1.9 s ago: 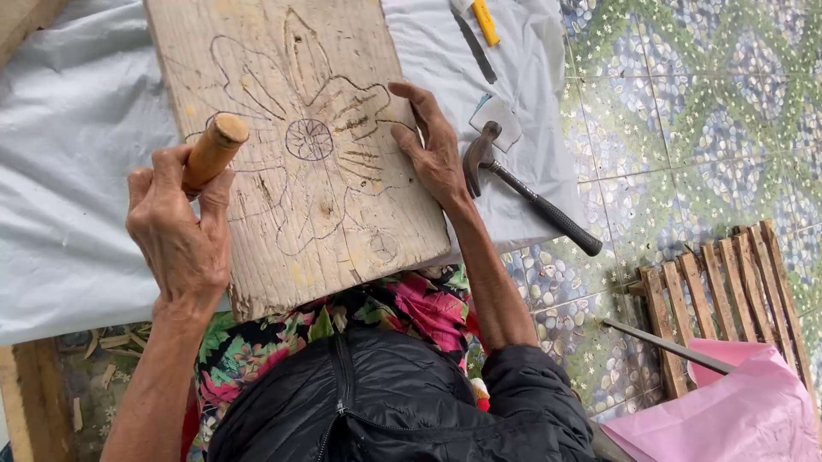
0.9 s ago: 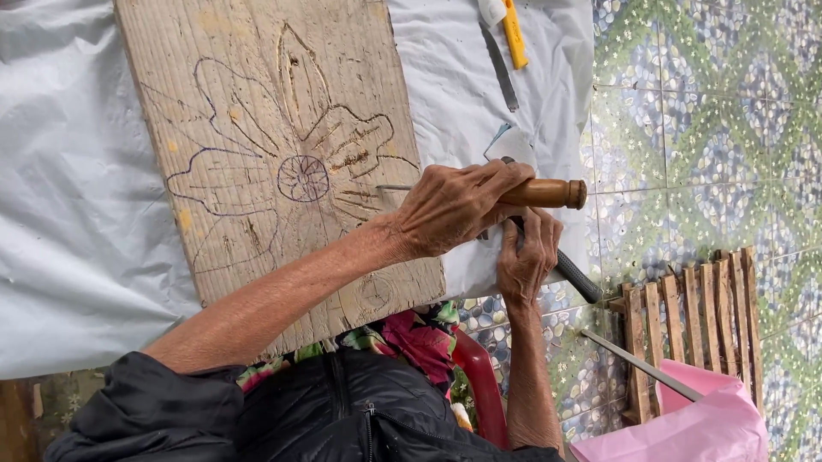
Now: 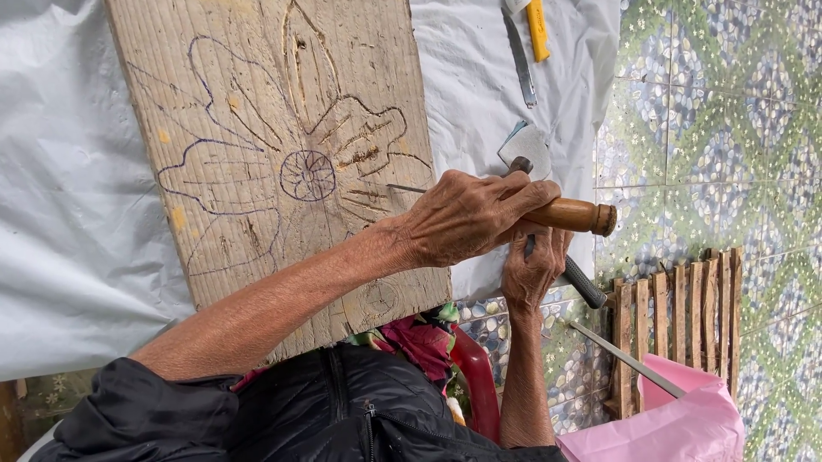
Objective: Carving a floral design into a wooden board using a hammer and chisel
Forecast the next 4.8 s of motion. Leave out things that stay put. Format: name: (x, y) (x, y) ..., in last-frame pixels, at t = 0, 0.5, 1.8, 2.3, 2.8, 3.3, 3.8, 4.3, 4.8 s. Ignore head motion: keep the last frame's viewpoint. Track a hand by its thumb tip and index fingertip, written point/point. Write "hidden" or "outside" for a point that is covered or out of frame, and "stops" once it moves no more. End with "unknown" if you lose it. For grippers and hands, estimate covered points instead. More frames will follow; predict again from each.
wooden-handled chisel: (514, 205) (510, 213) (506, 208) (505, 206) (503, 209) (498, 212) (494, 205) (492, 198) (490, 190)
claw hammer with black grip: (550, 249) (552, 248) (606, 286) (620, 285) (618, 283) (584, 292) (575, 282) (572, 275) (572, 271)
left hand: (532, 224)/(557, 188) (539, 236)/(543, 200) (530, 226)/(550, 189) (527, 226)/(548, 190) (536, 227)/(528, 203) (523, 227)/(539, 197) (522, 222)/(536, 189) (521, 214)/(526, 183) (522, 207)/(527, 173)
right hand: (519, 224)/(532, 216) (528, 232)/(532, 226) (611, 261)/(605, 241) (634, 270)/(627, 246) (625, 264)/(628, 244) (600, 263)/(570, 273) (588, 258)/(571, 243) (581, 246)/(562, 234) (579, 241)/(560, 228)

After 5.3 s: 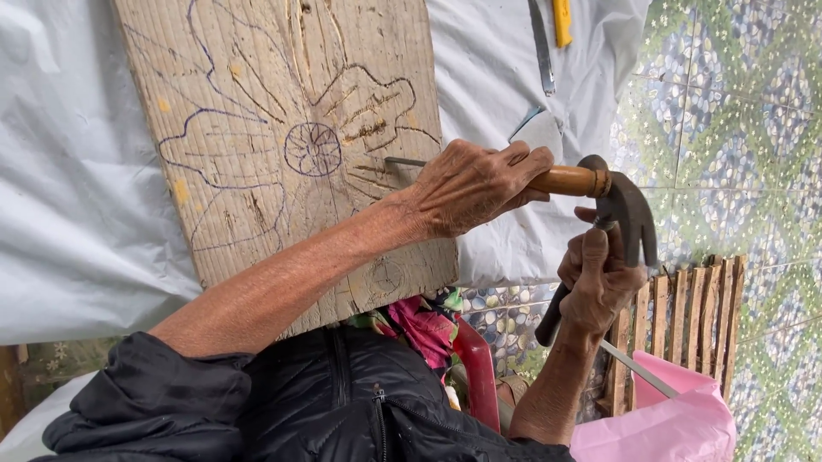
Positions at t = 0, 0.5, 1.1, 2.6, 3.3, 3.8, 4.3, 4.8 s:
claw hammer with black grip: (587, 259) (589, 263) (600, 261) (569, 255) (640, 276) (647, 249) (697, 271) (734, 269)
left hand: (546, 193)/(547, 158) (545, 202)/(552, 167) (543, 202)/(555, 161) (541, 205)/(548, 170) (542, 202)/(528, 172) (537, 191)/(534, 164) (534, 193)/(522, 170) (540, 193)/(524, 165)
right hand: (600, 229)/(579, 215) (603, 243)/(582, 224) (614, 241)/(594, 224) (581, 228)/(559, 228) (654, 245)/(668, 221) (647, 216)/(646, 199) (692, 246)/(690, 231) outside/(820, 76)

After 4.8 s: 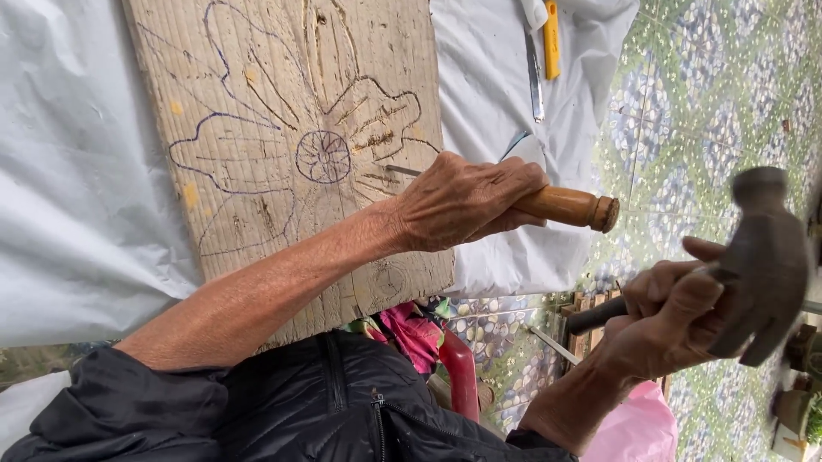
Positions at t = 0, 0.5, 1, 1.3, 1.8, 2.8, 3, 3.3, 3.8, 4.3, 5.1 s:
wooden-handled chisel: (512, 194) (506, 192) (500, 211) (507, 222) (499, 204) (501, 194) (495, 206) (502, 201) (494, 158) (438, 78) (469, 130)
claw hammer with black grip: (691, 290) (634, 266) (648, 277) (616, 274) (591, 272) (661, 284) (621, 274) (575, 271) (532, 273) (500, 259) (492, 255)
left hand: (542, 216)/(528, 190) (537, 208)/(524, 186) (531, 225)/(523, 202) (538, 232)/(533, 214) (525, 224)/(535, 184) (531, 213)/(517, 190) (530, 220)/(516, 201) (526, 220)/(507, 200) (519, 174)/(516, 154) (489, 73)/(495, 11) (508, 134)/(504, 113)
right hand: (777, 135)/(761, 130) (632, 250)/(621, 250) (656, 252)/(647, 230) (631, 246)/(619, 242) (602, 245)/(579, 268) (653, 268)/(675, 227) (618, 250)/(613, 238) (576, 252)/(559, 250) (535, 246)/(522, 236) (486, 241)/(484, 228) (485, 240)/(482, 224)

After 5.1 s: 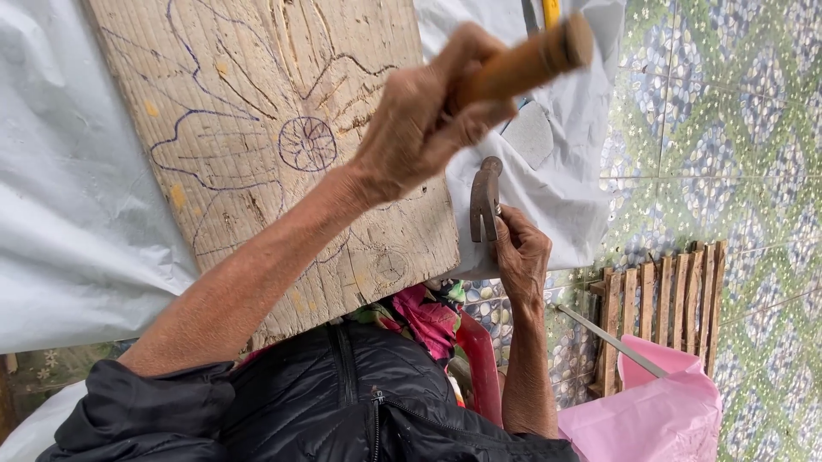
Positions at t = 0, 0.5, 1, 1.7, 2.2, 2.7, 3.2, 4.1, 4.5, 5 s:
wooden-handled chisel: (456, 100) (493, 189) (495, 180) (492, 176) (489, 169) (486, 169) (487, 165) (488, 175) (490, 179) (481, 183)
claw hammer with black grip: (503, 234) (514, 239) (511, 232) (627, 272) (673, 273) (640, 249) (681, 255) (548, 244) (542, 246) (534, 246)
left hand: (497, 100)/(492, 78) (538, 221)/(516, 178) (533, 209)/(520, 166) (534, 198)/(510, 167) (528, 192)/(505, 163) (524, 191)/(500, 167) (524, 187)/(501, 162) (518, 189)/(519, 162) (524, 214)/(529, 158) (524, 227)/(505, 179)
right hand: (495, 218)/(491, 202) (507, 226)/(506, 247) (502, 222)/(501, 248) (635, 249)/(642, 222) (683, 261)/(674, 229) (648, 232)/(651, 208) (670, 238)/(662, 212) (557, 214)/(538, 238) (551, 212)/(535, 246) (544, 215)/(532, 245)

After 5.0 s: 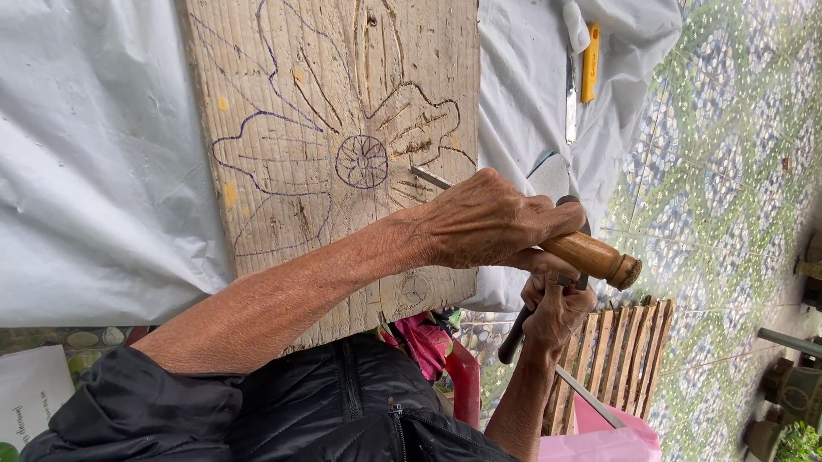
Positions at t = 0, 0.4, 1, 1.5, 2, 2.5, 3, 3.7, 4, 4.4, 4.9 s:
wooden-handled chisel: (534, 228) (531, 229) (528, 232) (530, 233) (523, 232) (543, 195) (365, 125) (317, 214) (314, 211) (313, 210) (307, 208)
claw hammer with black grip: (547, 287) (547, 287) (542, 280) (595, 309) (612, 317) (577, 292) (553, 252) stops
left hand: (572, 277)/(557, 228) (568, 280)/(552, 228) (563, 284)/(544, 236) (565, 274)/(544, 227) (557, 273)/(541, 223) (574, 225)/(558, 191) (428, 149)/(391, 124) (379, 218)/(383, 203) (373, 212)/(381, 202) (381, 219)/(377, 202) (368, 218)/(371, 193)
right hand: (558, 260)/(542, 285) (557, 261)/(541, 285) (559, 260)/(537, 282) (615, 290)/(640, 261) (612, 305)/(603, 318) (583, 270)/(579, 257) (533, 226)/(543, 213) (487, 204)/(467, 181) (453, 200)/(436, 175) (473, 192)/(448, 170) (470, 190)/(456, 168)

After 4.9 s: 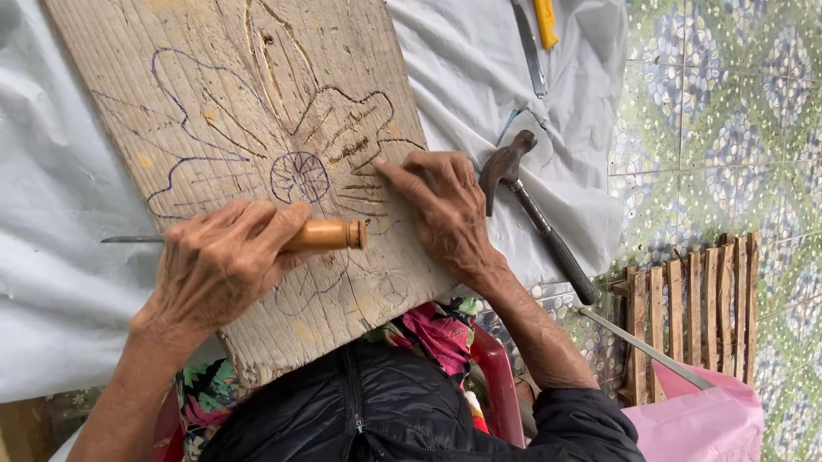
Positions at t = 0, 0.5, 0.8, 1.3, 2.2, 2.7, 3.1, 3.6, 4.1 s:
wooden-handled chisel: (242, 237) (87, 203) (48, 205) (51, 200) stops
claw hammer with black grip: (538, 218) (541, 224) (541, 233) (469, 249) (467, 253) (502, 219) (540, 219) (536, 230) (536, 230)
left hand: (312, 231)/(304, 208) (174, 160)/(107, 153) (134, 159)/(66, 158) (133, 148)/(68, 154) (136, 143)/(71, 158) (138, 149)/(73, 158) (137, 143)/(73, 153) stops
right hand: (417, 177)/(385, 159) (527, 225)/(540, 210) (531, 233)/(528, 223) (455, 226)/(447, 202) (443, 231)/(431, 198) (486, 200)/(485, 181) (518, 202)/(525, 189) (461, 229)/(457, 216) (458, 226)/(449, 214)

